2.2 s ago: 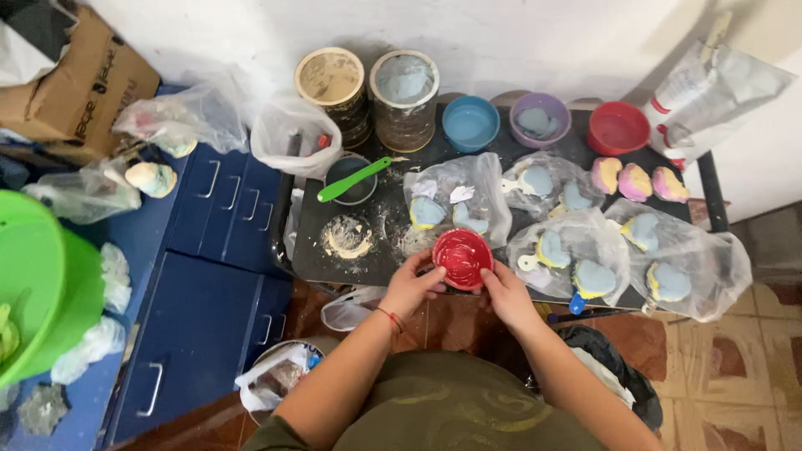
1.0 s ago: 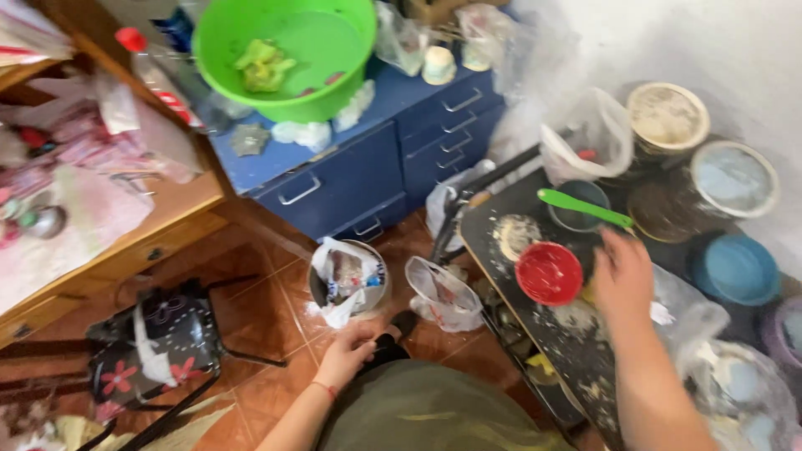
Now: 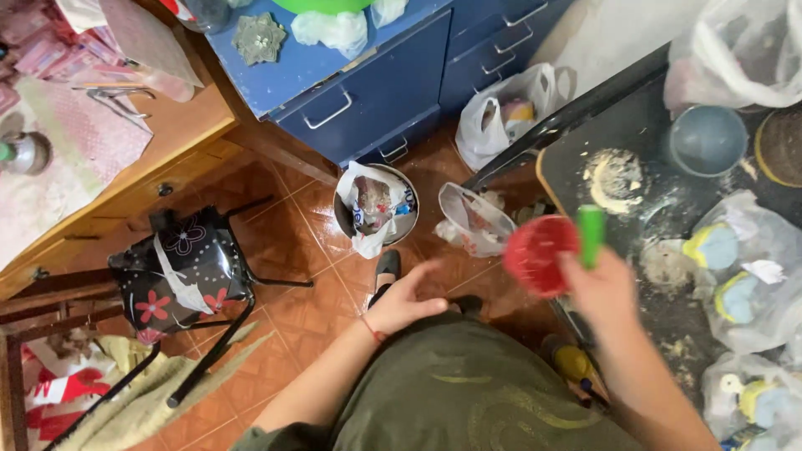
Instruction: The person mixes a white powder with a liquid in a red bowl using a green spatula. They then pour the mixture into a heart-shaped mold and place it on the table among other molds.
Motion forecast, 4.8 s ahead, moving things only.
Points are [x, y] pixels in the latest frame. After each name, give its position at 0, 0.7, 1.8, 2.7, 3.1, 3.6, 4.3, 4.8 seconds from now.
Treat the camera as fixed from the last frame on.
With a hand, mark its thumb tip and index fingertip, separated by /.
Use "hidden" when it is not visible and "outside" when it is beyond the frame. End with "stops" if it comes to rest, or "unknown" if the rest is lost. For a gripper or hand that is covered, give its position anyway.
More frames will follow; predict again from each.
red mixing bowl: [543, 256] [328, 221] [317, 198] [317, 219] [316, 203] [317, 223] [314, 235] [352, 216]
green spatula: [590, 236] [332, 238] [328, 228] [333, 199] [327, 212] [330, 209] [335, 205] [410, 213]
left hand: [448, 304]/[444, 262] [335, 203]/[338, 202] [331, 201]/[319, 188] [328, 188]/[330, 219] [333, 220]/[314, 195] [324, 190]/[329, 218] [326, 202]/[329, 227] [363, 221]/[355, 196]
right hand: [556, 258]/[563, 259] [352, 253]/[353, 251] [336, 245]/[347, 250] [351, 226]/[361, 236] [335, 251]/[346, 259] [343, 249]/[346, 253] [355, 246]/[358, 238] [401, 248]/[416, 267]

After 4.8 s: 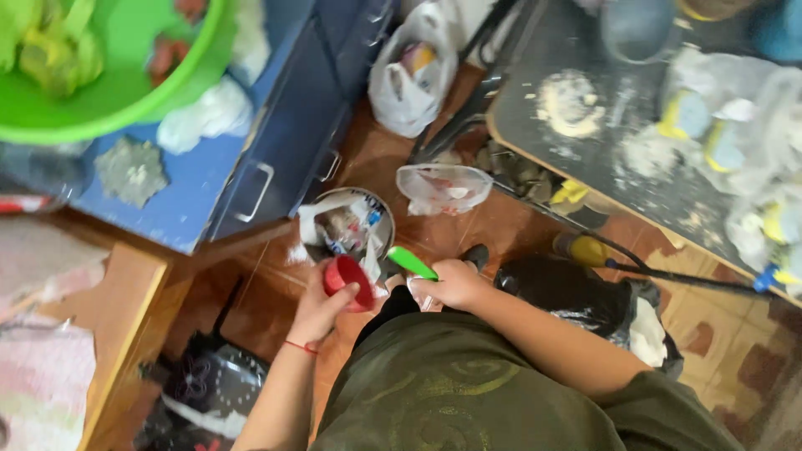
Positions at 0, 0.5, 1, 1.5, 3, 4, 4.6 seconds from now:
red mixing bowl: [348, 283] [591, 242] [648, 159] [660, 183] [679, 171] [685, 162] [685, 162]
green spatula: [412, 263] [666, 266] [687, 198] [727, 203] stops
blue and yellow dental mold: [726, 145] [726, 145] [726, 145] [720, 145] [744, 121] stops
left hand: [362, 282]/[335, 256] [579, 253]/[566, 206] [628, 173]/[608, 138] [639, 190]/[640, 150] [661, 174]/[654, 138] [318, 229]/[320, 233] [293, 209]/[272, 194]
right hand: [411, 280]/[434, 286] [629, 272]/[619, 242] [682, 219]/[688, 201] [699, 178]/[730, 150] outside [597, 215]/[575, 220] [454, 261]/[436, 262]

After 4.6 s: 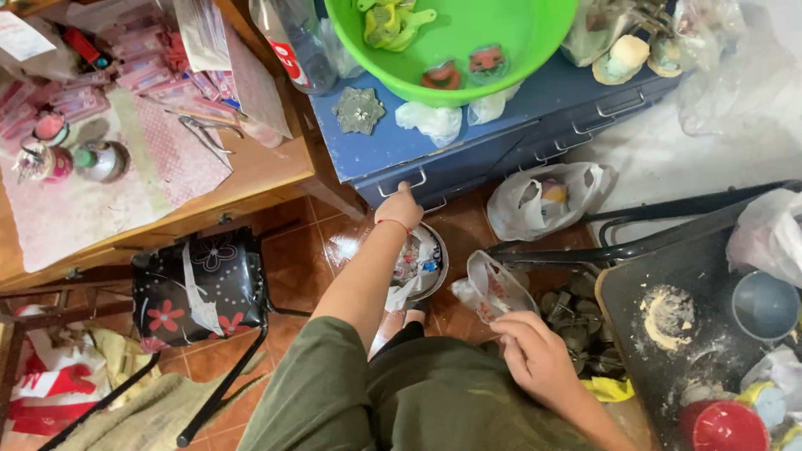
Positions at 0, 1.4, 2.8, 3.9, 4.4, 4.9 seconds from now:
blue drawer: [614, 105] [624, 128] [642, 147] stops
solid metal impression tray: hidden hidden [685, 108] [660, 361] [678, 356] hidden
left hand: [412, 208]/[406, 187] [438, 239]/[441, 225] [475, 258]/[480, 252] [664, 341]/[646, 337] [683, 347]/[670, 335] [567, 263]/[575, 255]
right hand: [510, 337]/[496, 326] [612, 197]/[632, 208] [678, 128]/[671, 142] outside outside/[657, 444] [678, 220]/[676, 205]

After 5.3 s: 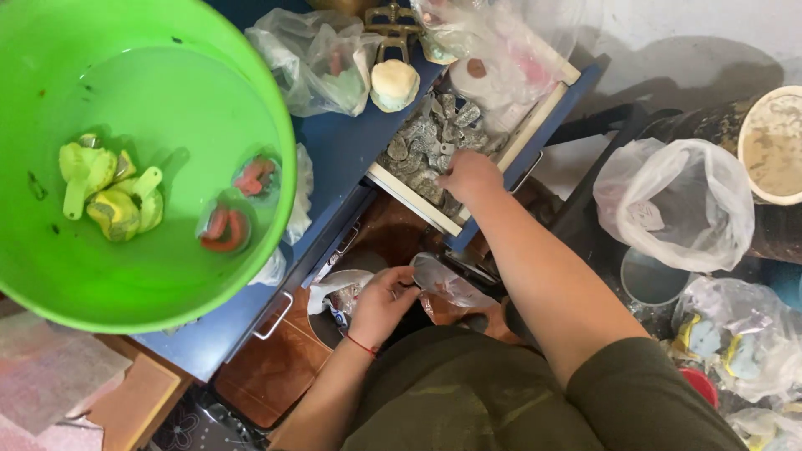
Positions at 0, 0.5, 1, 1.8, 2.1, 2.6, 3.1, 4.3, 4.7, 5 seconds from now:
solid metal impression tray: hidden hidden hidden hidden hidden [602, 336] [602, 336] [604, 334] [520, 308] [432, 197]
U-shaped metal impression tray: hidden hidden hidden [466, 117] [466, 204] [578, 306] [567, 287] [583, 300] stops
left hand: [417, 293]/[414, 272] [425, 284]/[422, 266] [423, 282]/[422, 265] [424, 257]/[425, 240] [440, 216]/[434, 187] [545, 303]/[545, 299] [548, 288]/[546, 271] [591, 339]/[574, 335] [498, 316]/[488, 324] [417, 207]/[403, 225]
right hand: [441, 178]/[452, 169] [432, 150]/[437, 145] [435, 181]/[424, 145] [496, 127]/[491, 124] [504, 224]/[499, 221] [595, 405]/[598, 383] [620, 434]/[617, 408] outside [583, 415]/[581, 419] [527, 373]/[530, 374]

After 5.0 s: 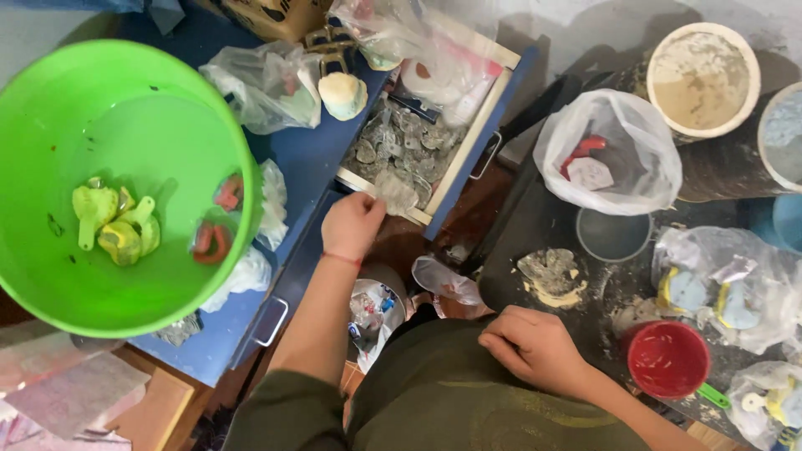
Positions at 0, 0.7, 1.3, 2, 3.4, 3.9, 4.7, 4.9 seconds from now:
solid metal impression tray: [395, 192] [407, 182] [410, 182] [601, 317] [622, 327] stops
left hand: [379, 201]/[371, 221] [392, 186]/[385, 196] [392, 193]/[386, 199] [592, 310]/[595, 293] unknown
right hand: [483, 337]/[489, 338] [490, 319]/[495, 321] [499, 323]/[503, 326] [624, 428]/[618, 422] outside outside outside outside

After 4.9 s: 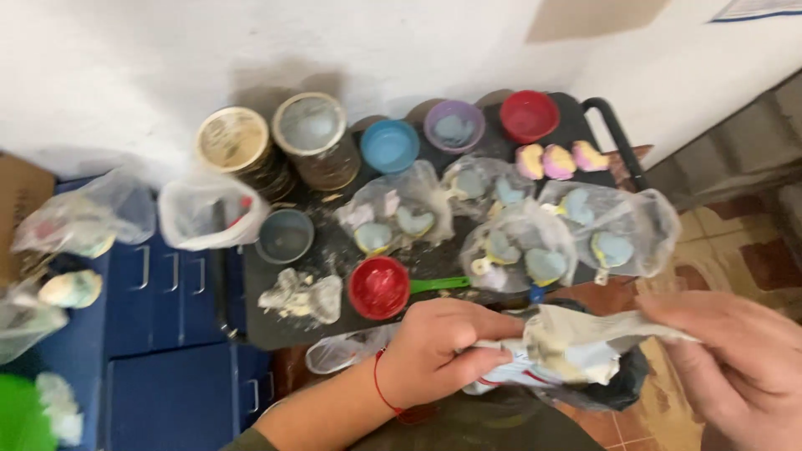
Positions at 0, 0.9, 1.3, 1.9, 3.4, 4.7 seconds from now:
white and red powder bag: [570, 348] [259, 369] [328, 366] [485, 359] [488, 243] [432, 261]
white clothespin: [541, 332] [455, 266] [426, 258] [426, 258] hidden hidden
left hand: [502, 354]/[520, 330] [186, 377]/[202, 360] [268, 340]/[282, 349] [426, 336]/[411, 328] [369, 301]/[385, 280] [364, 282]/[355, 283]
right hand: [662, 330]/[642, 302] [457, 268]/[464, 258] [448, 332]/[438, 272] [554, 321]/[538, 331] [523, 278]/[524, 242] [496, 254]/[502, 236]

